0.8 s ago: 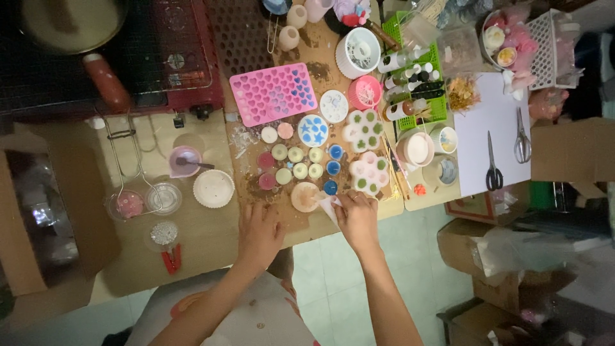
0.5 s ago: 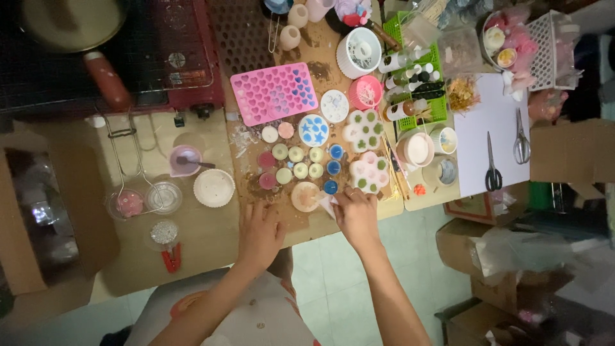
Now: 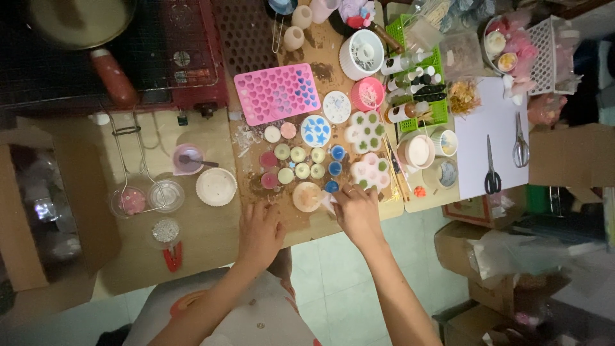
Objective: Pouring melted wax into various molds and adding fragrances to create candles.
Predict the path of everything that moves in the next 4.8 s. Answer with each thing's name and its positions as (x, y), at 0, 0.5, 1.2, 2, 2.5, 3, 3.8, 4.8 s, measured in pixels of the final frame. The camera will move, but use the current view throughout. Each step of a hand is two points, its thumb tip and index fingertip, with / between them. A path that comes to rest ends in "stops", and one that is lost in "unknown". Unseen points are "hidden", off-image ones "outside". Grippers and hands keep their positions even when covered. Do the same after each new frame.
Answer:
small translucent plastic pouring cup: (328, 202) (328, 202) (328, 201) (215, 187) (209, 180) hidden hidden (257, 224)
left hand: (279, 225)/(278, 208) (279, 224)/(278, 209) (279, 225)/(278, 210) (174, 249)/(170, 228) (167, 240)/(161, 217) (141, 224)/(156, 172) (191, 191)/(251, 196) (340, 255)/(326, 269)
right hand: (334, 204)/(334, 199) (334, 205)/(334, 199) (334, 206)/(334, 200) (234, 197)/(236, 186) (223, 199)/(223, 177) (130, 235)/(130, 179) (164, 279)/(157, 237) (307, 270)/(313, 262)

